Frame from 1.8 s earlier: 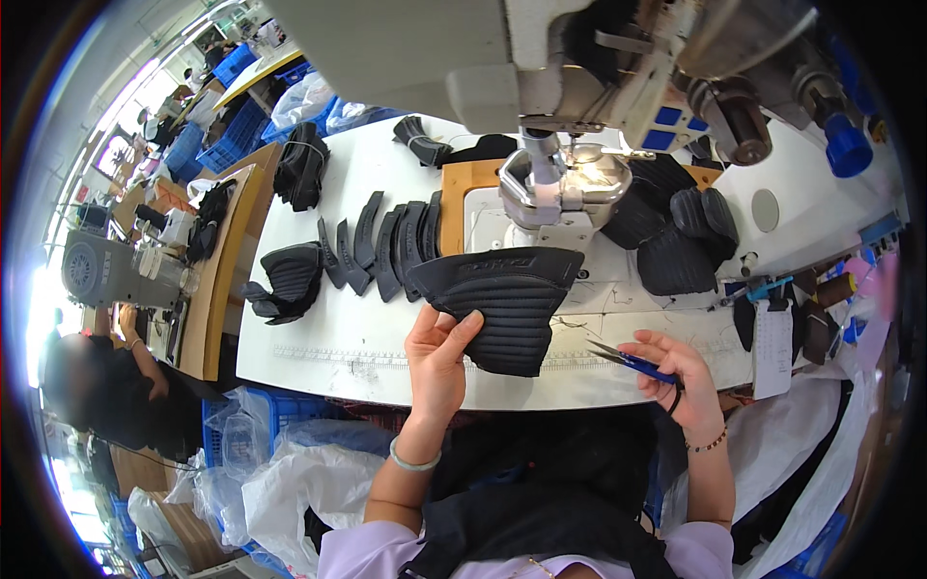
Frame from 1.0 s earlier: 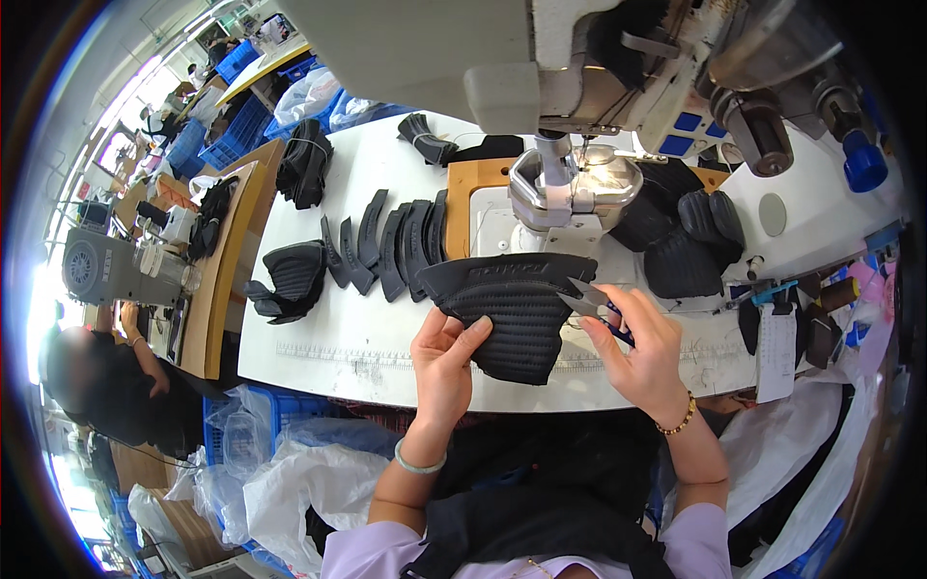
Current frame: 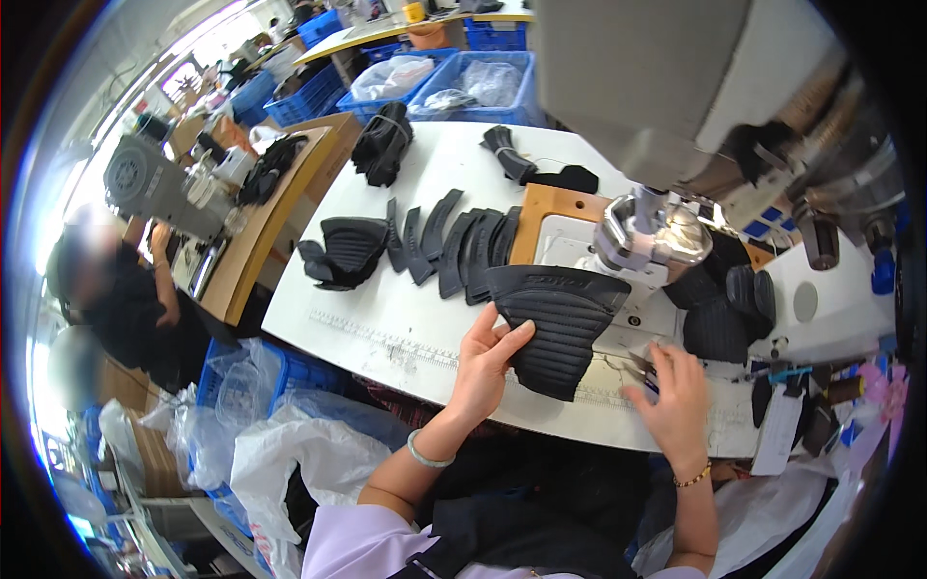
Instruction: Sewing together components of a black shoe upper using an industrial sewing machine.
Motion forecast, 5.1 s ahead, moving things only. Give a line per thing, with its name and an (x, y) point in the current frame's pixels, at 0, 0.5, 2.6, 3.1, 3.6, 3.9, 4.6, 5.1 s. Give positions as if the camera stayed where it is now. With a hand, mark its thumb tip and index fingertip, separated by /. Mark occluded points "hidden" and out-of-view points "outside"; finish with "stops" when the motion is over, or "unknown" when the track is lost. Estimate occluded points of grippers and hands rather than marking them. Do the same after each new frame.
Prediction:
black ribbed shoe panel with sewn-on trim: (558, 323) (446, 224) (352, 247) stops
blue thread snips: (645, 375) hidden (701, 386) stops
curved black trim strip: (436, 224) hidden (436, 222) (428, 178) (633, 399) (621, 347) (579, 288) (594, 292)
black ribbed shoe panel: (716, 331) (716, 331) (700, 328) (686, 305) (673, 365) (671, 312) (675, 298) (679, 325)
left hand: (525, 323)/(526, 298) (290, 257)/(290, 246) (438, 220)/(428, 205) (431, 179)/(419, 187) (620, 408)/(621, 398) (620, 331)/(634, 339) (587, 231)/(600, 215) (570, 250)/(618, 222)
right hand: (631, 381)/(647, 358) (415, 322)/(427, 304) (670, 304)/(661, 263) (678, 298)/(691, 245) (664, 391)/(679, 313) (663, 363)/(677, 299) (684, 305)/(690, 261) (687, 319)/(700, 284)

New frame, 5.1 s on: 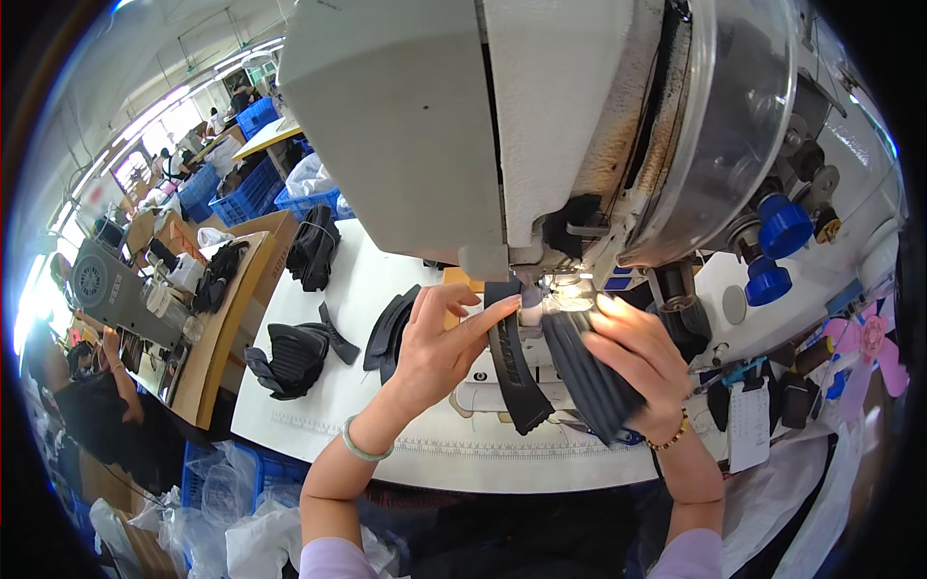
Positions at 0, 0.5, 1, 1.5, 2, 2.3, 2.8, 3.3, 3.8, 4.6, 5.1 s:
curved black trim strip: (510, 362) (513, 366) (550, 386) (555, 386) (558, 381) (558, 372) (563, 368) (564, 367) (561, 361) (564, 364) (562, 348)
black ribbed shoe panel: (594, 373) (598, 368) (588, 356) (590, 358) (589, 369) (591, 366) (596, 361) (596, 361) (597, 358) (589, 356) (588, 350)
left hand: (481, 329)/(513, 297) (487, 331)/(511, 309) (524, 362)/(548, 345) (524, 358)/(552, 337) (514, 357)/(549, 327) (516, 349)/(551, 316) (516, 357)/(558, 319) (514, 353)/(555, 318) (516, 341)/(553, 316) (525, 358)/(550, 338) (527, 344)/(551, 321)
right hand: (603, 365)/(605, 332) (596, 360)/(605, 326) (581, 355)/(584, 330) (583, 356)/(583, 330) (582, 361)/(586, 331) (579, 352)/(590, 319) (578, 361)/(596, 341) (576, 362)/(592, 338) (580, 361)/(592, 328) (580, 361)/(578, 343) (578, 353)/(575, 334)

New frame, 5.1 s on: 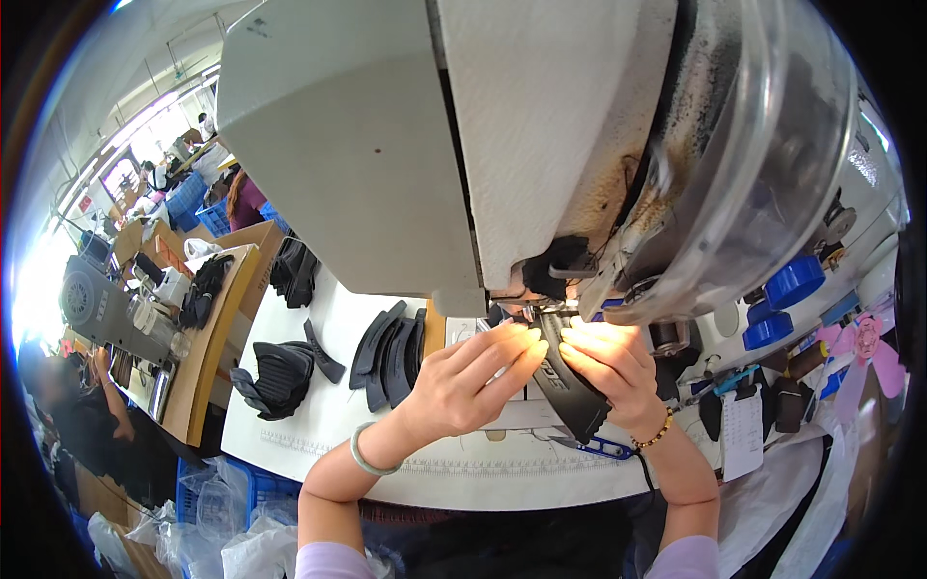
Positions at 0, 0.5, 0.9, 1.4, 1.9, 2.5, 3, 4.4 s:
curved black trim strip: (549, 371) (544, 371) (549, 360) (548, 353) (544, 342) (538, 339) (535, 327) (523, 322)
black ribbed shoe panel: (577, 371) (563, 368) (566, 361) (566, 347) (562, 336) (557, 336) (554, 330) (553, 328)
left hand: (513, 366)/(537, 344) (511, 381)/(540, 353) (513, 383)/(540, 363) (513, 393)/(543, 363) (514, 371)/(533, 349) (504, 365)/(534, 331) (504, 380)/(530, 343) (522, 370)/(541, 353)

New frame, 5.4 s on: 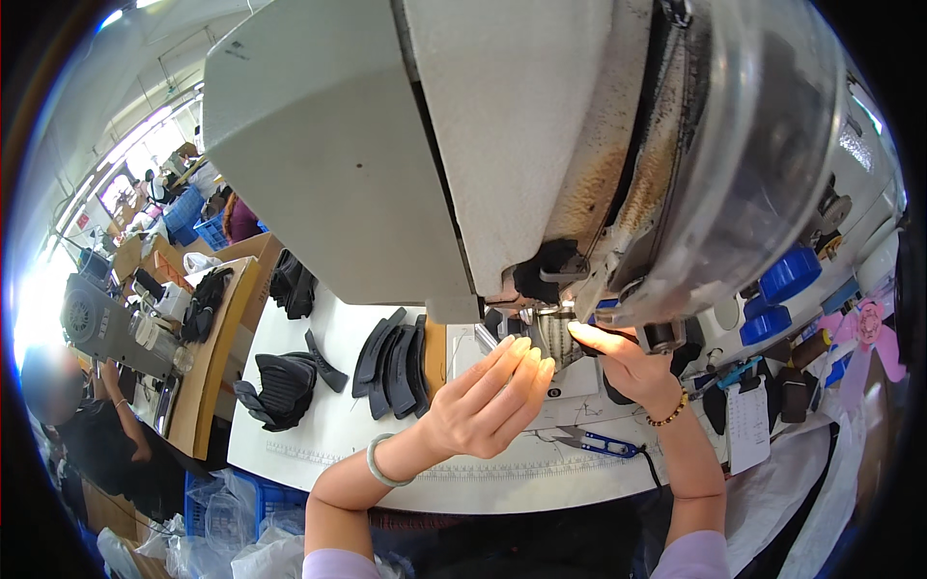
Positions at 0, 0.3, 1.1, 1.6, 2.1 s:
black ribbed shoe panel: (559, 339) (564, 331) (588, 330) (589, 328) (594, 317)
left hand: (528, 371)/(541, 363) (520, 362)/(535, 348) (522, 351)/(524, 340) (527, 346)/(523, 335) (517, 340)/(520, 332)
right hand: (589, 341)/(584, 340) (597, 337)/(593, 337) (581, 343)/(580, 323) (578, 345)/(582, 314) (610, 326)/(613, 281)

